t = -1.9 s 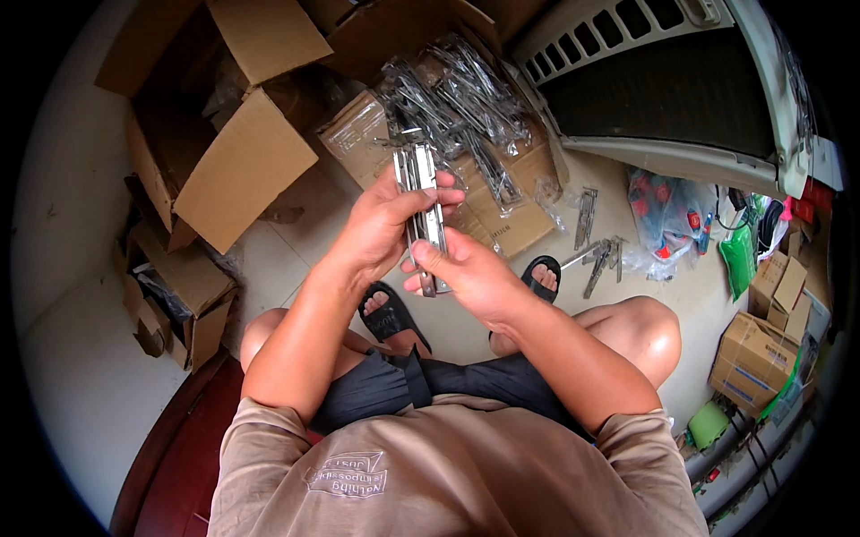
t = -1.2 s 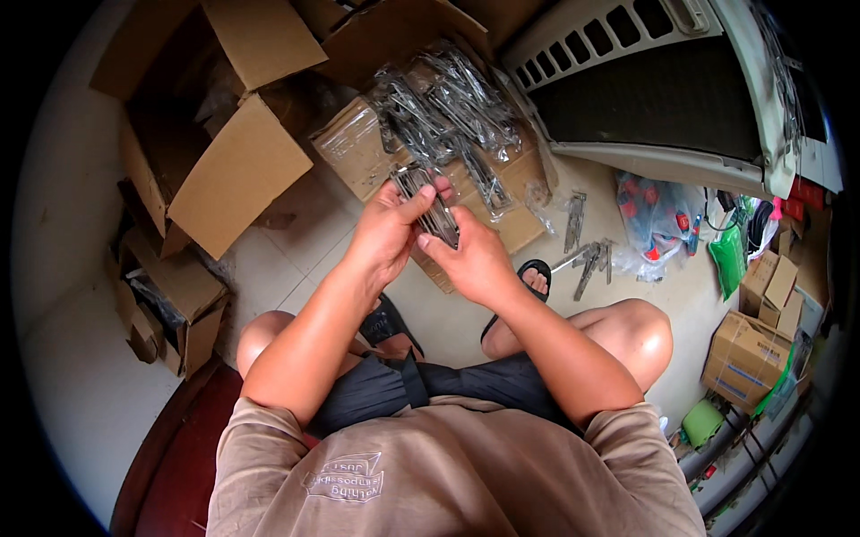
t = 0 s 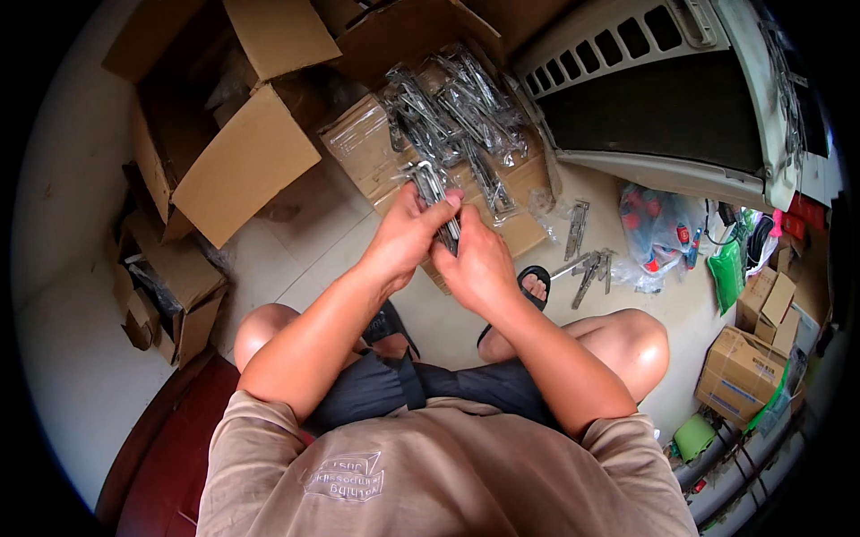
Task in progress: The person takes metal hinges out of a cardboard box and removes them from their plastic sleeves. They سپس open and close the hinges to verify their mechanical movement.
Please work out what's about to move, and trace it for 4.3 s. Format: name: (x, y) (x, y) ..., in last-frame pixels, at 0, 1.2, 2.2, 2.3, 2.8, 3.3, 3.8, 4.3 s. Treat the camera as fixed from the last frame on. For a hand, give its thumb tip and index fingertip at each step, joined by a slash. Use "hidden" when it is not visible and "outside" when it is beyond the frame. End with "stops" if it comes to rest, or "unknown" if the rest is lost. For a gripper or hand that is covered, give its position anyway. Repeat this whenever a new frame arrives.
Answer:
bunch of folded metal hinges: (438, 205) (473, 173) (479, 179) stops
silver folding hinge: hidden (394, 124) (397, 117) (405, 124) (384, 132) (395, 115) (463, 133) (468, 114)
left hand: (456, 197)/(451, 189) (376, 148)/(382, 138) (345, 133)/(346, 123) (349, 135)/(349, 123) (379, 153)/(382, 145) (391, 141)/(406, 134) (445, 173)/(475, 164) (459, 182)/(477, 148)
right hand: (437, 239)/(456, 221) (465, 184)/(483, 189) (390, 136)/(406, 135) (395, 133)/(399, 137) (394, 170)/(393, 158) (459, 148)/(468, 141) (532, 174)/(541, 150) (555, 150)/(562, 128)

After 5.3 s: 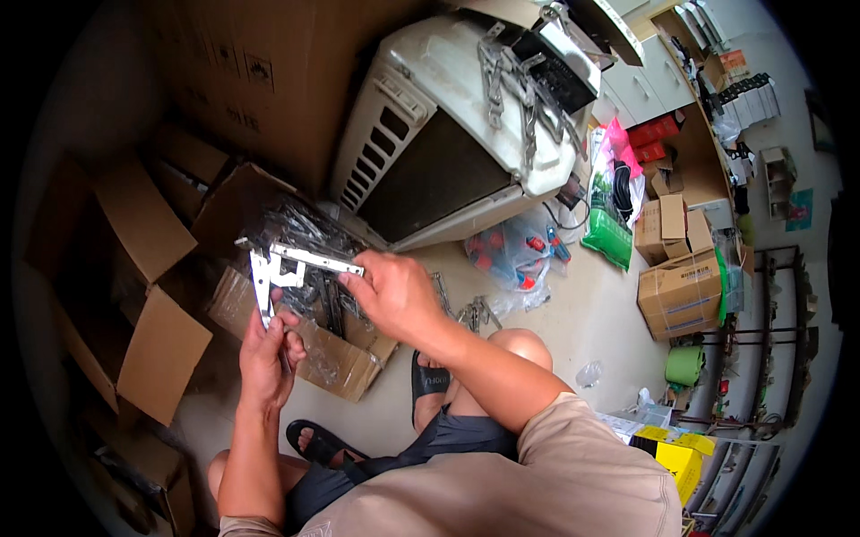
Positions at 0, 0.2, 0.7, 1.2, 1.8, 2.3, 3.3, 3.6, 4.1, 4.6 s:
left hand: (275, 317)/(276, 294) (275, 320)/(277, 299) (269, 315)/(271, 296) (268, 309)/(272, 290) (270, 308)/(273, 289) (269, 308)/(273, 289) (279, 309)/(287, 290) (281, 312)/(292, 292) (265, 315)/(294, 287) (298, 336)/(301, 289)
right hand: (349, 275)/(361, 273) (344, 278)/(356, 277) (329, 287)/(343, 286) (499, 135)/(530, 107) (473, 128)/(481, 104) (582, 133)/(603, 119) (450, 200)/(445, 184) (351, 261)/(353, 242) (348, 258)/(341, 254) (354, 243)/(341, 243)

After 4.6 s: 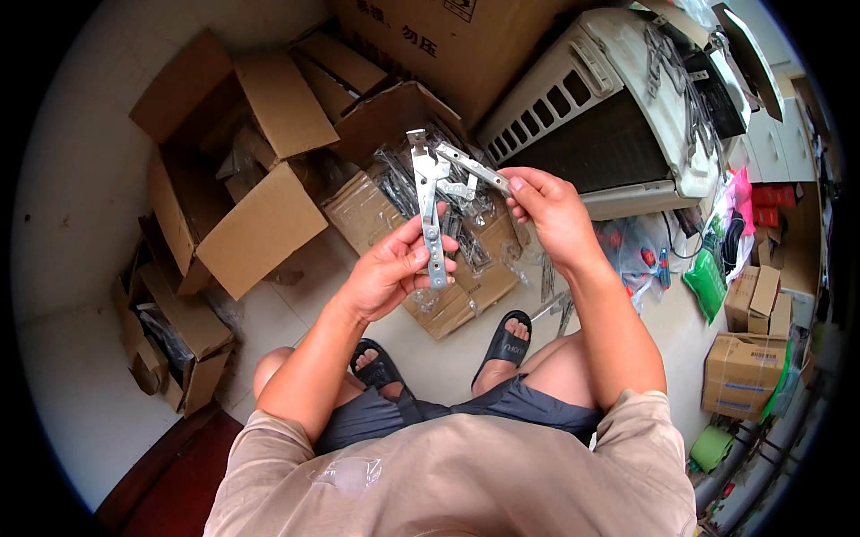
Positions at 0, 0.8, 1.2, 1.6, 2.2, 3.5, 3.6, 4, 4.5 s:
silver folding hinge: (439, 184) (436, 183) (429, 187) (421, 203) (418, 193) (692, 85) (688, 85) (678, 67) hidden
left hand: (429, 248)/(441, 209) (422, 247)/(435, 211) (417, 246)/(424, 207) (422, 250)/(431, 222) (417, 242)/(421, 210) (438, 257)/(449, 209) (435, 256)/(447, 210) (435, 240)/(443, 212) (438, 293)/(439, 278)
right hand: (512, 182)/(496, 179) (499, 186)/(488, 180) (490, 186)/(478, 201) (457, 210)/(450, 226) (447, 216)/(449, 225) (688, 110)/(718, 100) (683, 109)/(710, 100) (683, 91)/(709, 90) (444, 234)/(457, 213)

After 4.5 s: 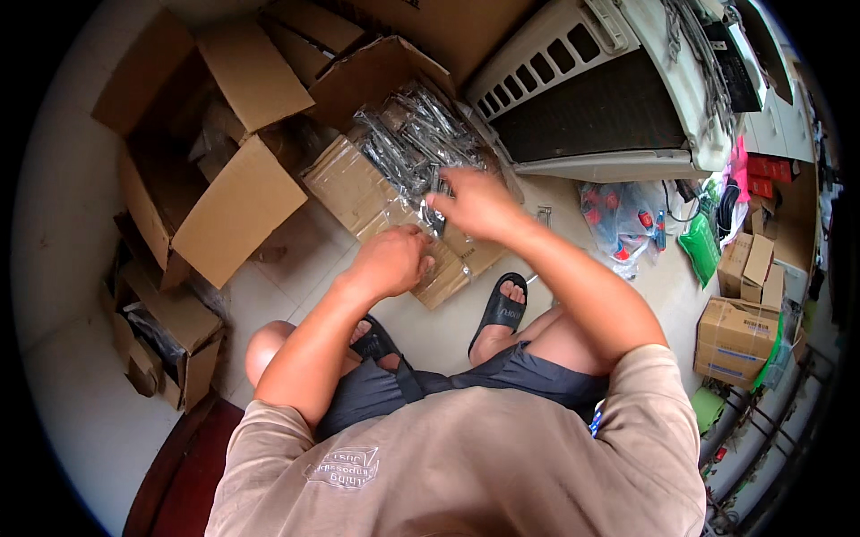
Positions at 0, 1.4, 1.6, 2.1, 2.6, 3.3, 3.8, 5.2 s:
silver folding hinge: hidden (367, 186) (367, 186) (367, 186) (355, 189) (364, 192) (393, 129) (398, 150)
clear plastic sleeve: hidden (367, 186) (367, 186) (367, 186) (352, 184) (359, 185) (384, 127) (400, 138)
cardboard box of hinges with taped flap: (406, 170) (410, 182) (402, 185) (399, 186) (393, 188) (397, 189) (399, 190) (400, 172)
left hand: (428, 262)/(428, 245) (374, 220)/(370, 213) (360, 253)/(351, 255) (365, 253)/(350, 260) (367, 254)/(351, 261) (371, 254)/(353, 261) (364, 222)/(359, 210) (412, 170)/(442, 166)
right hand: (432, 199)/(445, 175) (344, 269)/(352, 263) (360, 262)/(367, 262) (402, 241)/(408, 213) (373, 223)/(375, 212) (383, 225)/(391, 218) (460, 133)/(463, 126) (443, 212)/(456, 171)

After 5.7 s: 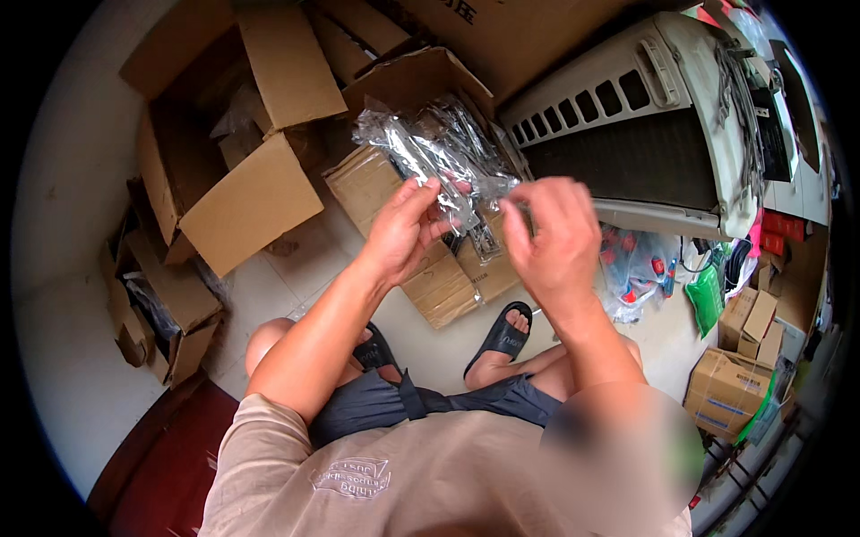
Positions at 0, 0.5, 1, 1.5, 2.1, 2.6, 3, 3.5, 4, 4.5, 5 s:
silver folding hinge: (422, 166) (429, 176) (411, 177) (391, 177) (399, 180) (384, 194) (392, 190) (438, 204) (541, 204) (483, 141) (409, 180)
clear plastic sleeve: (430, 169) (460, 180) (431, 177) (431, 175) (440, 176) (433, 190) (416, 191) (444, 218) (387, 163) (357, 210) (330, 256)
left hand: (432, 180)/(454, 177) (398, 153)/(435, 149) (365, 146)/(375, 125) (348, 140)/(368, 107) (353, 143)/(372, 111) (359, 141)/(379, 114) (350, 145)/(367, 127) (373, 146)/(386, 132) (294, 138)/(291, 125) (438, 175)/(437, 147) (447, 188)/(468, 181)
right hand: (511, 209)/(521, 195) (488, 216)/(484, 222) (498, 211)/(489, 213) (480, 225)/(487, 213) (485, 222)/(488, 205) (456, 242)/(455, 242) (471, 222)/(473, 241) (536, 193)/(544, 225) (604, 182)/(619, 213) (538, 182)/(532, 206) (462, 237)/(479, 244)

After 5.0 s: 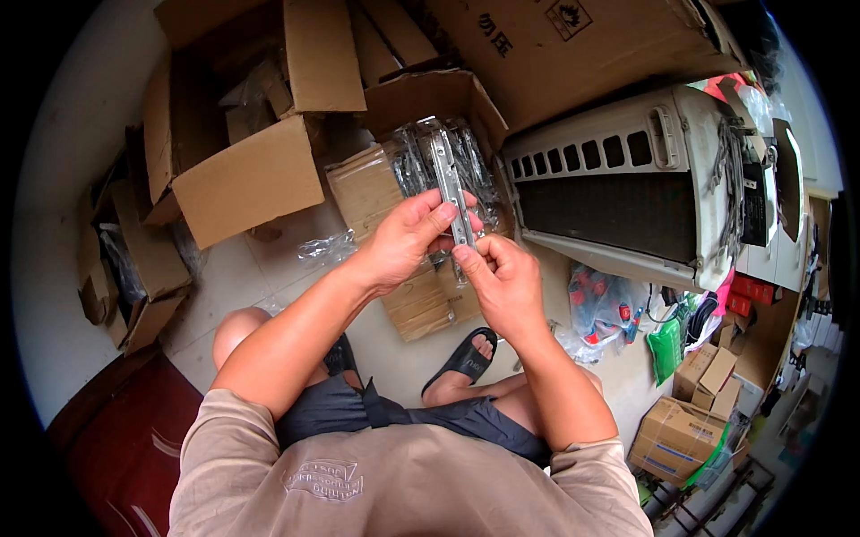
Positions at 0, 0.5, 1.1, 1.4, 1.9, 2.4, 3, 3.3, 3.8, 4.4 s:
silver folding hinge: (451, 188) (433, 193) (435, 193) (428, 186) (430, 192) (441, 195) (436, 190) (398, 156) (347, 122) (329, 126)
left hand: (454, 205)/(471, 203) (464, 237)/(459, 211) (466, 236)/(463, 210) (443, 205)/(460, 192) (458, 216)/(457, 199) (462, 230)/(465, 213) (439, 249)/(446, 216) (409, 210)/(414, 170) (380, 160)/(375, 127) (357, 161)/(351, 131)
right hand: (458, 254)/(471, 263) (451, 266)/(468, 273) (454, 267)/(465, 272) (459, 257)/(458, 270) (441, 266)/(453, 276) (465, 255)/(486, 267) (503, 236)/(522, 249) (516, 226)/(526, 232) (461, 252)/(473, 226) (408, 258)/(426, 237)

